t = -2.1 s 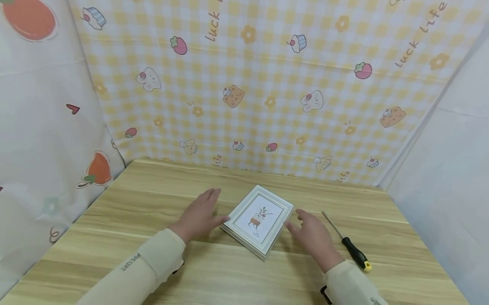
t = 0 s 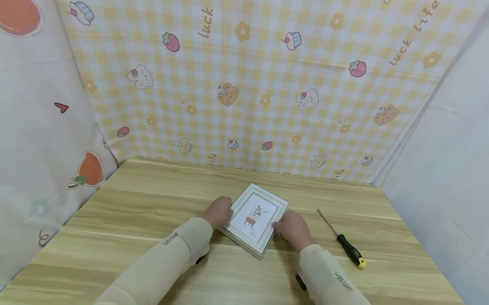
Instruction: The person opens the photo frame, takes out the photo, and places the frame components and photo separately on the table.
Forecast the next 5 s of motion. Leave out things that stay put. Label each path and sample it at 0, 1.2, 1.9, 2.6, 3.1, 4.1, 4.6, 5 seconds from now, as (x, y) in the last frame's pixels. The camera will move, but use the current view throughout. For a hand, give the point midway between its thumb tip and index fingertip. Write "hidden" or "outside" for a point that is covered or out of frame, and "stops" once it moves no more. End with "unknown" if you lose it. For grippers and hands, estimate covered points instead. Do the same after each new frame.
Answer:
white photo frame: (254, 219) (253, 220) (253, 221) (252, 224) (252, 223) (247, 225) stops
left hand: (228, 210) (228, 210) (228, 214) (226, 219) (225, 218) (221, 224) stops

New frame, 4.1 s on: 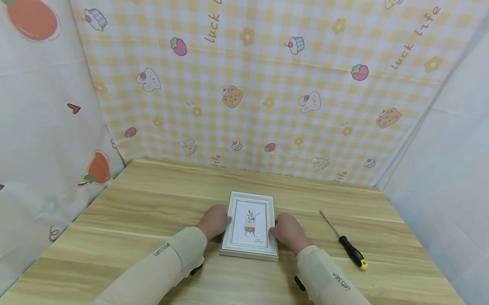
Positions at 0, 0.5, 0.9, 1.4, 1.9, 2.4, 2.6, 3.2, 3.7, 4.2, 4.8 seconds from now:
white photo frame: (250, 225) (250, 225) (250, 225) (250, 224) (250, 224) (250, 224) (250, 224) (251, 223) (252, 221) (251, 218) (253, 215)
left hand: (224, 223) (225, 223) (224, 223) (227, 219) (233, 222) (234, 223) (234, 224) (234, 228) stops
right hand: (273, 234) (272, 233) (272, 231) (275, 229) (273, 235) (272, 235) (273, 234) (275, 231) (272, 226) (267, 217) (265, 211)

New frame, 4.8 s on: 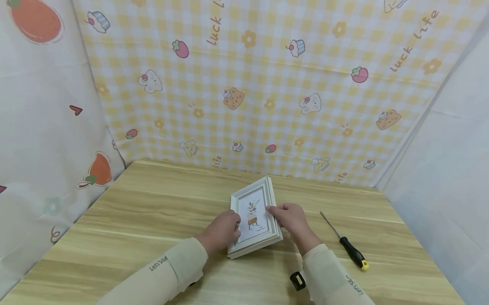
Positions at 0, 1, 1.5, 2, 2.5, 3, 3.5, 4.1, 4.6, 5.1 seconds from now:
white photo frame: (254, 216) (260, 218) (265, 219) (268, 220) (267, 223) (266, 223) (265, 222) (262, 222) (259, 221) (254, 222)
left hand: (237, 231) (252, 229) (259, 229) (264, 227) (263, 216) (255, 203) (257, 199) (254, 201) (251, 202) (244, 202)
right hand: (267, 212) (269, 209) (269, 207) (269, 209) (266, 210) (265, 210) (263, 210) (269, 208) (263, 231) (260, 235)

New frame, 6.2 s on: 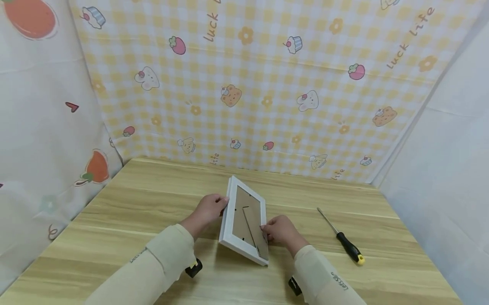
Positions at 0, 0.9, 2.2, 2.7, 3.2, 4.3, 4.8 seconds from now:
left hand: (225, 203) (223, 213) unknown
right hand: (260, 233) (268, 232) (270, 228) (270, 228) (270, 228) (273, 223) (276, 220)

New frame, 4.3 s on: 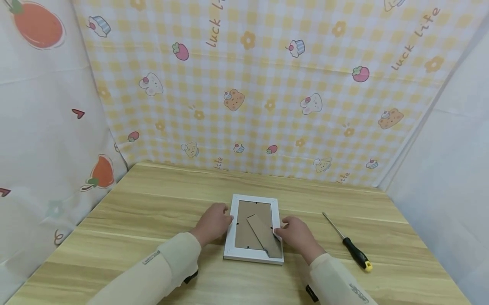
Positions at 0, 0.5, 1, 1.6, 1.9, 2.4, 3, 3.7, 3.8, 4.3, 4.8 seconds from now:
left hand: (227, 214) (231, 217) (237, 217) (247, 226) (254, 230) (262, 235) (267, 239) (272, 240) stops
right hand: (277, 228) (280, 225) (288, 225) (300, 228) (308, 229) (321, 233) (335, 237) (350, 245) (350, 247) stops

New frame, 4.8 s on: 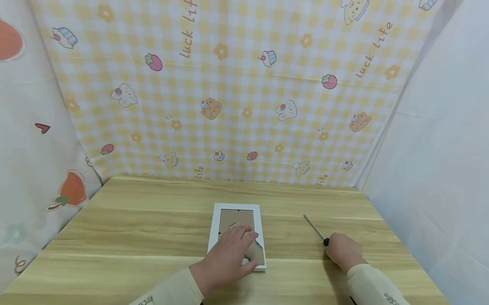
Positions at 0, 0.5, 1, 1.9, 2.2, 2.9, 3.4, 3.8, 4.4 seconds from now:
black and yellow screwdriver: (327, 242) (325, 242) (323, 239) (301, 236) (291, 237) (269, 243) (259, 247) (255, 247) (254, 245)
left hand: (254, 250) (248, 247) (237, 241) (238, 242) (239, 242) (243, 241) (246, 245) (244, 249) (240, 249)
right hand: (329, 251) (328, 249) (325, 247) (303, 245) (295, 247) (273, 252) (263, 254) (261, 255) (255, 249)

